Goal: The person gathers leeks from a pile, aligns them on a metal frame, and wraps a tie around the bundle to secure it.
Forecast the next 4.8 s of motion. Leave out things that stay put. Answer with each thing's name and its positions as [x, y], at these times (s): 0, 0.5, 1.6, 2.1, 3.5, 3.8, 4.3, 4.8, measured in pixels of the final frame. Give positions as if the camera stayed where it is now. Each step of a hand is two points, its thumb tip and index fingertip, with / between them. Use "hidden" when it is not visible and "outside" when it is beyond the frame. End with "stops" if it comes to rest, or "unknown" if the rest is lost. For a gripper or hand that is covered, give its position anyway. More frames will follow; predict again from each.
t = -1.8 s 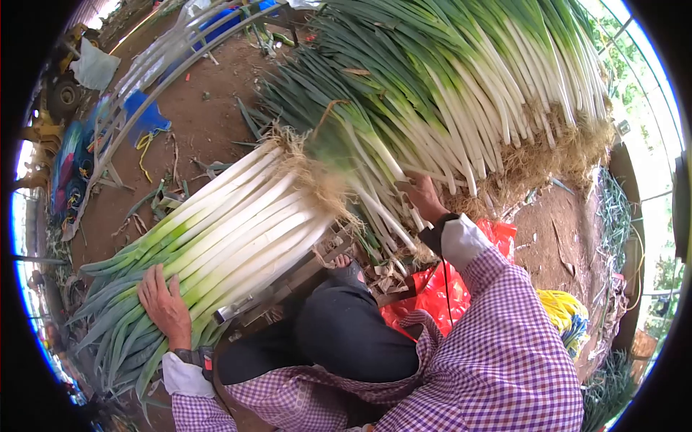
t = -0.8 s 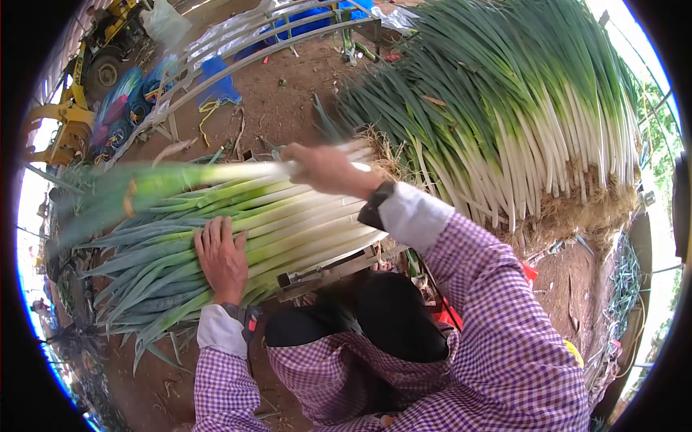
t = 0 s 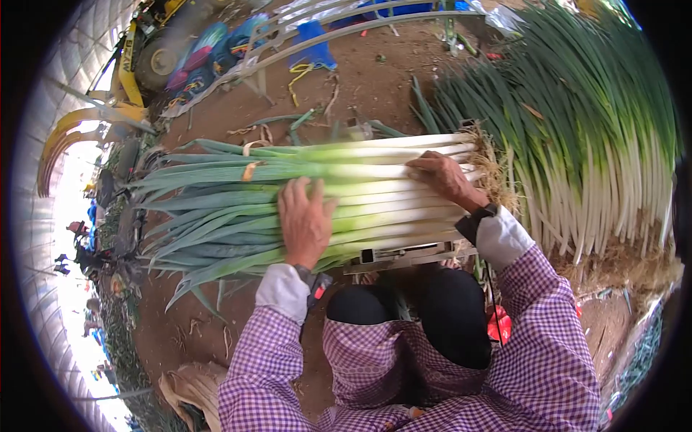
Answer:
long dry tan leaf strip: [249, 171] hidden [165, 201] [141, 311] [243, 309] stops
left hand: [334, 201]/[320, 181] [274, 186]/[258, 165] [151, 208]/[150, 207] [125, 346]/[117, 344] [265, 153]/[256, 144] [263, 165]/[255, 159] [241, 159]/[238, 158] [192, 92]/[172, 79]

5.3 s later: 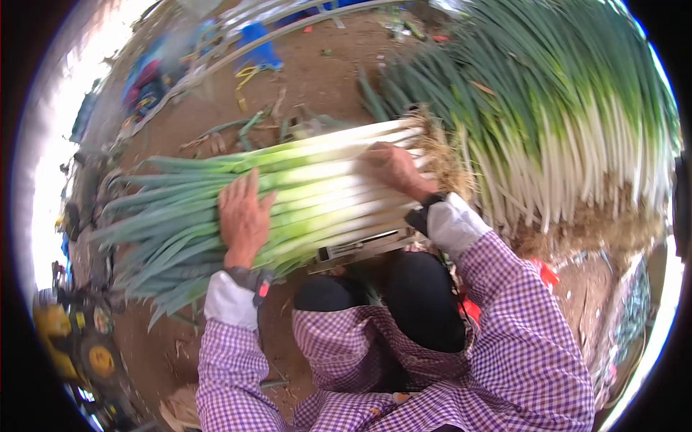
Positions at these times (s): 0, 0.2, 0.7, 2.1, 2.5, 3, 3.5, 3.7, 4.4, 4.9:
pair of leeks: hidden hidden [561, 141] [552, 127] [548, 130] [546, 128] [550, 138] [567, 175] [344, 64] [267, 151]
thin dry tan leaf strip: hidden hidden hidden hidden hidden hidden [559, 74] [611, 123] [236, 154] [162, 183]
right hand: [359, 168]/[359, 161] [357, 170]/[360, 163] [456, 149]/[455, 134] [542, 171]/[551, 172] [542, 167]/[538, 167] [533, 165]/[554, 147] [542, 194]/[561, 173] [553, 244]/[565, 215] [482, 259]/[469, 125] [351, 159]/[324, 132]

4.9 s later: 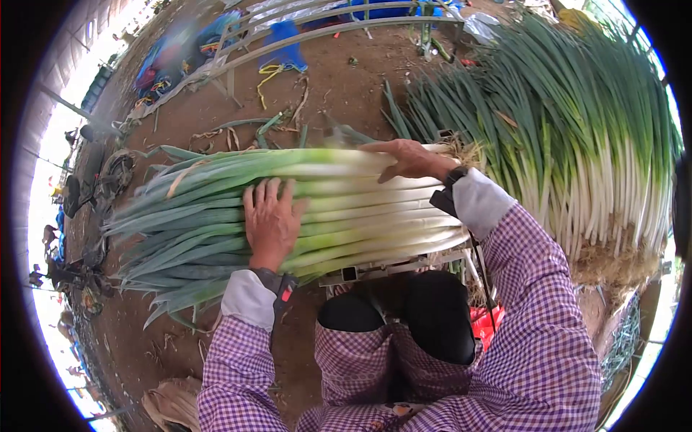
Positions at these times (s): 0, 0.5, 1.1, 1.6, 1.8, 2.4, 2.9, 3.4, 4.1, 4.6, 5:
thin dry tan leaf strip: [181, 178] [204, 162] [204, 162] [204, 162] [204, 162] [204, 162] [204, 162] [188, 149] hidden hidden hidden
left hand: [304, 202]/[288, 179] [300, 201]/[281, 173] [289, 190]/[279, 166] [281, 180]/[280, 165] [285, 178]/[282, 165] [309, 180]/[303, 168] [263, 174]/[249, 156] [171, 143]/[170, 145] [98, 87]/[94, 84] [208, 162]/[208, 157] [203, 177]/[205, 173]
right hand: [384, 179]/[360, 147] [375, 177]/[359, 151] [373, 174]/[366, 153] [370, 161]/[363, 144] [371, 154]/[364, 139] [376, 166]/[368, 149] stops

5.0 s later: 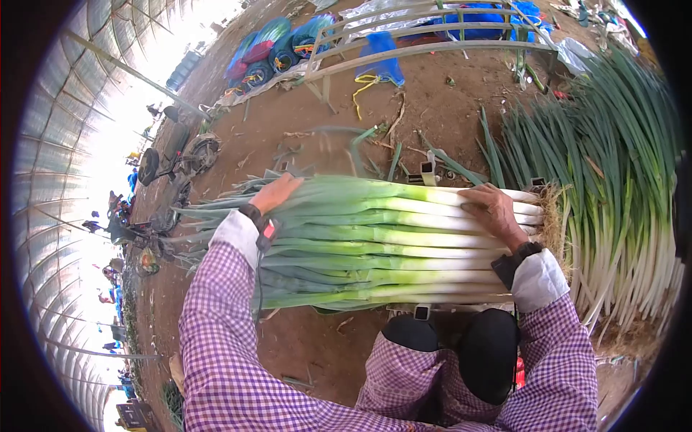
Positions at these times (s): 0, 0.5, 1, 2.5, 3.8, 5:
straight leek with a bent leaf: hidden hidden hidden hidden [636, 251] [625, 231]
left hand: [293, 184]/[296, 180] [340, 179]/[339, 163] [372, 195]/[361, 184] [386, 203]/[371, 183] [384, 202]/[372, 181] [381, 201]/[370, 181]
right hand: [464, 209]/[462, 194] [468, 205]/[463, 195] [469, 204]/[463, 195] [465, 264]/[473, 227] [491, 231]/[513, 206] [595, 290]/[598, 280]

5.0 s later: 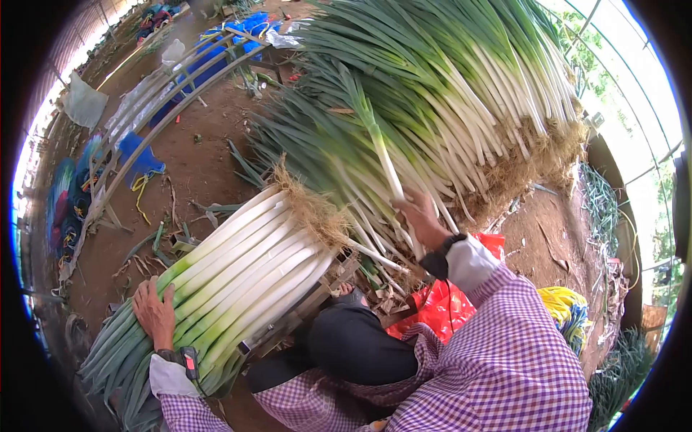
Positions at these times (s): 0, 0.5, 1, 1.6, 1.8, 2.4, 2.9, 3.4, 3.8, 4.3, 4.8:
straight leek with a bent leaf: [375, 135] [203, 145] [154, 259] [169, 258] [165, 261] [162, 264] [166, 265] [176, 256] [179, 260] [187, 258] [187, 258]
left hand: [167, 288]/[151, 279] [170, 289]/[153, 280] [172, 289]/[152, 278] [171, 291]/[150, 278] [170, 290]/[150, 279] [152, 280]/[139, 269] [133, 284]/[136, 287] [155, 273]/[152, 266] [159, 278]/[155, 275] stops
right hand: [395, 201]/[394, 190] [315, 249]/[308, 209] [213, 231]/[204, 222] [223, 227]/[219, 221] [221, 226]/[219, 223] [223, 227]/[222, 225] [221, 228]/[222, 225] [222, 226]/[222, 225] [223, 227]/[222, 227] [228, 236]/[225, 224] [423, 204]/[431, 192]

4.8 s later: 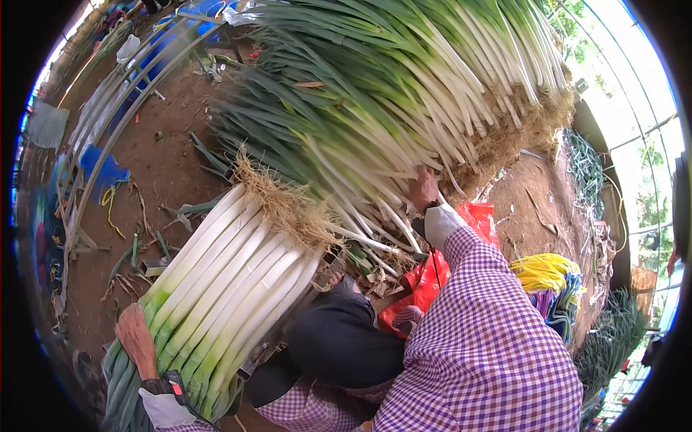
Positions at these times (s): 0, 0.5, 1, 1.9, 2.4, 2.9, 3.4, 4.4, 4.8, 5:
curved leek: [381, 130] [366, 129] [355, 123] [126, 200] [141, 285] [148, 276] [151, 274] [163, 264] [150, 281] [154, 280]
right hand: [409, 179]/[417, 166] [391, 194]/[392, 189] [357, 140]/[364, 128] [219, 359]/[167, 277] [160, 266]/[149, 264] [166, 262]/[153, 257] [173, 253]/[163, 248] [194, 237]/[189, 225] [162, 269]/[164, 261] [164, 268]/[167, 262]

